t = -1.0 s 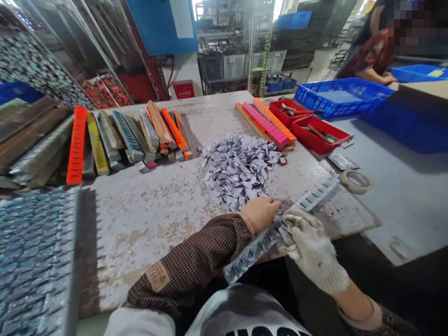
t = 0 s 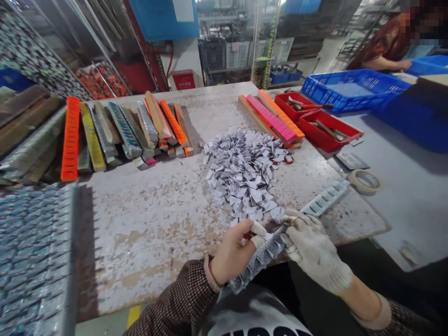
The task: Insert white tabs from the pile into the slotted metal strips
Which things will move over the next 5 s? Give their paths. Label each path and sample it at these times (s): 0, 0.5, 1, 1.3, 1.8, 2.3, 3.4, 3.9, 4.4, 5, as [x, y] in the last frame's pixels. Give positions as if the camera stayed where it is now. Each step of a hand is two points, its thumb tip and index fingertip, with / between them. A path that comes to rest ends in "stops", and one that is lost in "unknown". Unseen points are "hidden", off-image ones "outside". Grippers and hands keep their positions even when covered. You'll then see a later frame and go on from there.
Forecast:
white tab: [258, 240] [285, 250] [312, 294] [310, 281] [309, 233] hidden hidden hidden hidden hidden
white tab: hidden hidden hidden hidden hidden hidden hidden [290, 251] [331, 314] [314, 231]
left hand: [263, 241]/[264, 240] [284, 267]/[280, 248] [336, 326]/[284, 314] [317, 283]/[278, 290] [277, 226]/[276, 225] [277, 221]/[275, 219] [264, 237]/[269, 234] [295, 259]/[280, 263] outside/[300, 334] [294, 273]/[282, 252]
right hand: [288, 236]/[285, 235] [299, 245]/[291, 241] [306, 282]/[300, 271] [317, 282]/[310, 260] [315, 238]/[312, 239] [299, 227]/[294, 224] [297, 228]/[299, 226] [307, 254]/[304, 239] [321, 285]/[311, 261] [321, 235]/[322, 245]

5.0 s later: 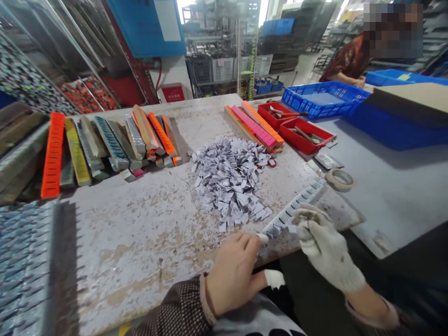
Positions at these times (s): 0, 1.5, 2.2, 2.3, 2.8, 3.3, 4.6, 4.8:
slotted metal strip: [270, 231] [272, 231] [286, 228] [286, 228] [286, 228] [286, 228] [267, 230] [264, 234]
white tab: hidden hidden [286, 237] [286, 240] [288, 257] [293, 270] hidden hidden
left hand: [277, 271]/[266, 252] [263, 213]/[268, 207] [278, 235]/[280, 237] [282, 249]/[281, 253] [298, 265]/[268, 277] [299, 276]/[272, 289] [248, 204]/[252, 203] [250, 209]/[251, 207]
right hand: [299, 232]/[301, 241] [282, 224]/[284, 225] [295, 230]/[283, 224] [289, 230]/[278, 227] [300, 258]/[292, 253] [295, 266]/[286, 256] [277, 216]/[277, 209] [277, 217]/[278, 208]

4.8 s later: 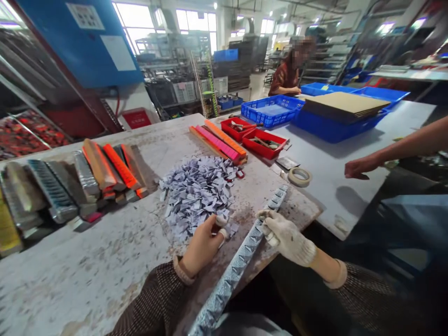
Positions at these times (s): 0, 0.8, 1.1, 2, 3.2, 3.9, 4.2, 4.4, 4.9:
slotted metal strip: [245, 252] [239, 264] [238, 269] [237, 274] stops
white tab: [228, 229] [228, 242] [226, 243] hidden [251, 282] [236, 281] [236, 277] [231, 281] [244, 282]
left hand: [224, 232]/[225, 229] [232, 247]/[227, 245] [229, 250]/[225, 245] unknown
right hand: [253, 231]/[253, 222] [261, 229]/[255, 230] [254, 238]/[251, 239] unknown

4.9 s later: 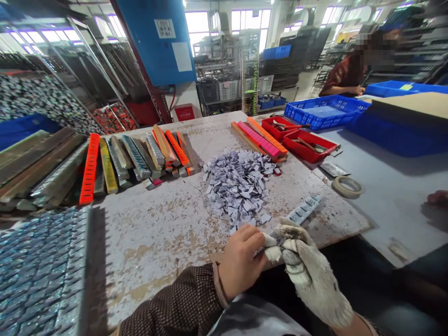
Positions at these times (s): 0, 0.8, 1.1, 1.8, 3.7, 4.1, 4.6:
slotted metal strip: [276, 239] [271, 240] [270, 242] [270, 242] [296, 229] stops
left hand: [277, 247]/[269, 254] [271, 263]/[269, 246] [264, 268]/[267, 256] [264, 270]/[267, 255] unknown
right hand: [290, 251]/[283, 243] [302, 227]/[300, 232] [293, 222]/[287, 221] [291, 224]/[291, 225] [333, 276]/[331, 256] unknown

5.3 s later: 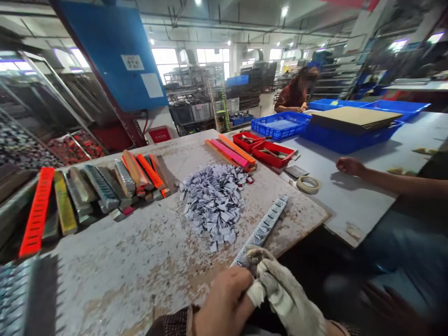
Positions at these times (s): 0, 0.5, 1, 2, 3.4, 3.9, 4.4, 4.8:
slotted metal strip: [249, 248] [253, 248] [252, 250] [239, 269] [237, 254] [237, 254] [237, 254] [247, 251]
white tab: hidden hidden hidden hidden [251, 259] [271, 275] [263, 272] hidden
left hand: [265, 283]/[247, 304] [248, 276]/[247, 258] [243, 278]/[250, 260] [231, 223]/[230, 219] [258, 264]/[239, 280] [279, 288]/[256, 306] [270, 280]/[249, 293] [245, 274]/[244, 261]
right hand: [264, 283]/[259, 264] [275, 221]/[276, 224] [275, 224]/[271, 224] [268, 234]/[267, 234] [264, 252]/[257, 244] unknown

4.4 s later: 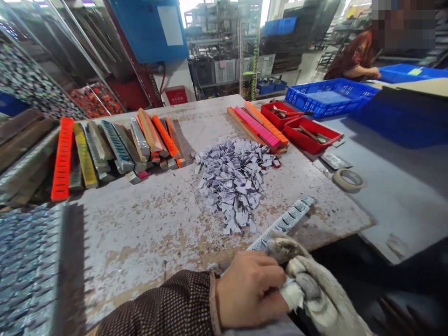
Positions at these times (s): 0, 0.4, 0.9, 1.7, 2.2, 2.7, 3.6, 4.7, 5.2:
slotted metal strip: [260, 246] [265, 243] [267, 236] [266, 237] [265, 240] [255, 251] [242, 269] [261, 244] [239, 271]
white tab: hidden hidden hidden hidden hidden hidden [270, 228] [295, 235] hidden
left hand: [300, 294]/[269, 297] [258, 265]/[258, 251] [258, 266]/[261, 251] [260, 264]/[261, 253] [261, 264]/[260, 251] [260, 248]/[251, 234] [272, 237]/[261, 234] [264, 244]/[261, 243] [241, 224]/[242, 221]

